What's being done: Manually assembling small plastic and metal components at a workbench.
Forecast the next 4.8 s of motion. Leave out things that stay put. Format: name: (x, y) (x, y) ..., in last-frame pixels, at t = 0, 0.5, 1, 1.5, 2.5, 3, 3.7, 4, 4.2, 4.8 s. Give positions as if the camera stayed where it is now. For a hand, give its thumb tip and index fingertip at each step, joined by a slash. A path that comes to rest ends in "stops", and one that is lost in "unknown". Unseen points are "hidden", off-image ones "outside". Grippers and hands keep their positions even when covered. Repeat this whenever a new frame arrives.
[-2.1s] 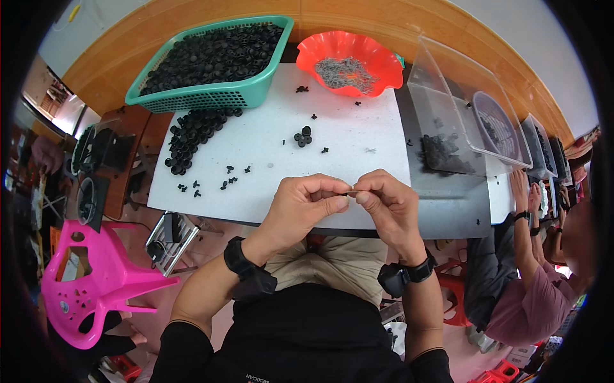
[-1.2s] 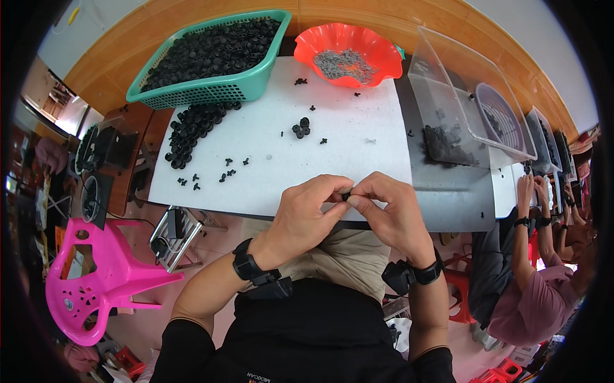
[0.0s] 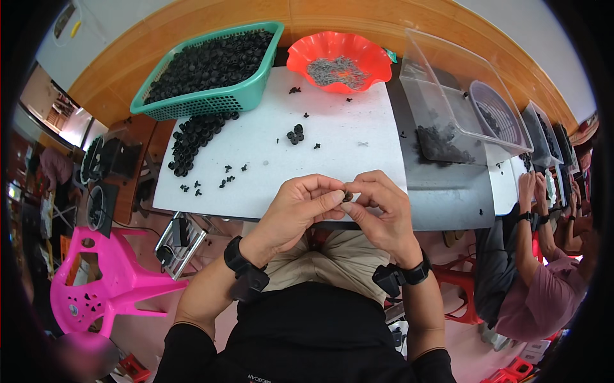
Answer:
small black plastic part with metal pin: (347, 195) (347, 195) (346, 192) (346, 192) (342, 195) (360, 185) (363, 185) stops
left hand: (338, 195)/(344, 188) (335, 190)/(347, 185) (332, 187)/(343, 185) (331, 187)/(342, 186) (334, 184)/(338, 189) (312, 164)/(308, 154) (295, 135)/(293, 129) (285, 139)/(283, 133) (285, 141)/(282, 132) (293, 136)/(297, 129)
right hand: (347, 205)/(345, 188) (345, 203)/(346, 188) (344, 200)/(349, 186) (345, 200)/(350, 186) (343, 200)/(349, 188) (355, 193)/(365, 181) (360, 194)/(365, 183) stops

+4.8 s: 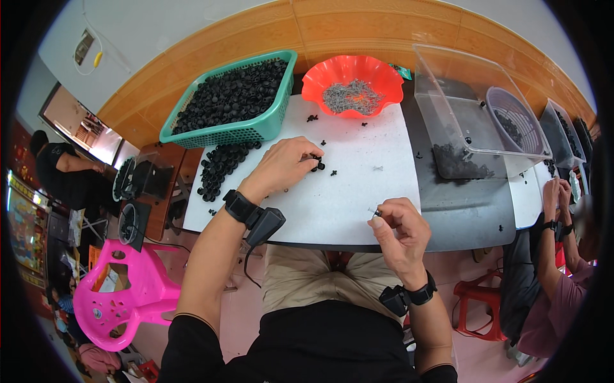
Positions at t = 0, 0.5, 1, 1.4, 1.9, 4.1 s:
small black plastic part with metal pin: (377, 213) (378, 212) (383, 209) (359, 203) (356, 203) (353, 221)
round black plastic cap: (316, 159) (318, 152) (324, 187) (342, 213) (345, 213) (345, 218)
left hand: (312, 163)/(316, 155) (317, 160)/(318, 148) (325, 199)/(327, 183) (338, 220)/(336, 207) (336, 215)/(343, 204) (333, 220)/(339, 211)
right hand: (374, 220)/(379, 211) (374, 219)/(379, 211) (380, 216)/(383, 208) (354, 211)/(360, 196) (351, 211)/(360, 197) (352, 227)/(355, 212)

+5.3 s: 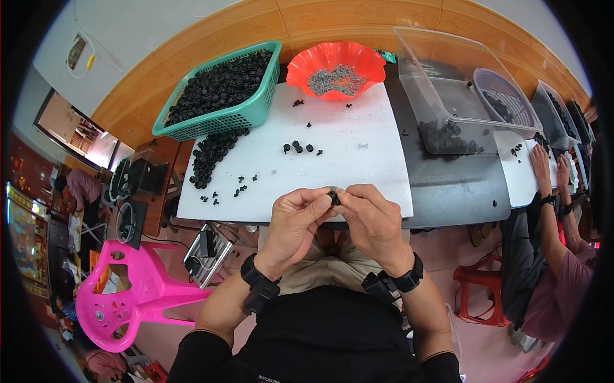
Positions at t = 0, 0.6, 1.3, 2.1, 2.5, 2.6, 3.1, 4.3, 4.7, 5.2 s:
round black plastic cap: (333, 197) (339, 204) (340, 218) (331, 227) (323, 231) (321, 230) (303, 223) hidden (183, 106) hidden
left hand: (323, 198)/(329, 193) (329, 205)/(335, 201) (333, 217)/(334, 214) (323, 225)/(321, 216) (318, 229)/(317, 219) (315, 228)/(315, 218) (299, 229)/(298, 220) (221, 155)/(219, 151) (186, 110)/(183, 103) (237, 178)/(233, 170)
right hand: (342, 206)/(343, 194) (344, 209)/(344, 199) (341, 229)/(337, 207) (328, 239)/(326, 222) (322, 241)/(320, 226) (321, 240)/(316, 224) (340, 211)/(338, 203) (352, 204)/(350, 202) stops

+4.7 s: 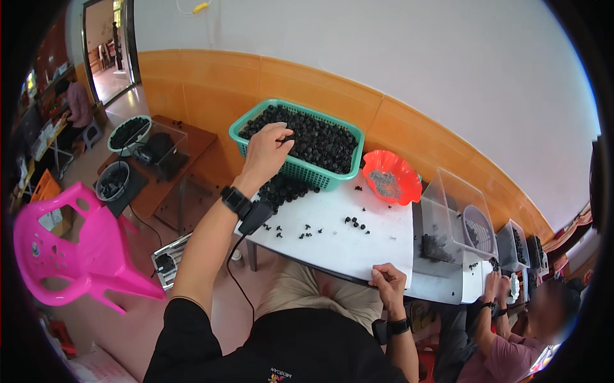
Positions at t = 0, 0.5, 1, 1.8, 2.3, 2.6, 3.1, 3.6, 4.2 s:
thin metal pin: (392, 237) (392, 237) (392, 237) (392, 237) (392, 237) (392, 237) (390, 237) (391, 243) (392, 255)
left hand: (291, 144)/(289, 135) (303, 221)/(304, 214) (320, 235)/(320, 229) (344, 225)/(344, 220) (346, 231)/(347, 225) (344, 231)/(344, 225) (343, 231)/(343, 226) (368, 243)/(369, 233) (386, 258)/(384, 256)
right hand: (373, 270)/(372, 269) (374, 269)/(372, 268) (371, 269)/(369, 268) (368, 271)/(366, 269) (370, 269)/(369, 268) (394, 249)/(396, 244) (392, 240)/(392, 239) (394, 246)/(393, 243) (392, 259)/(392, 257)

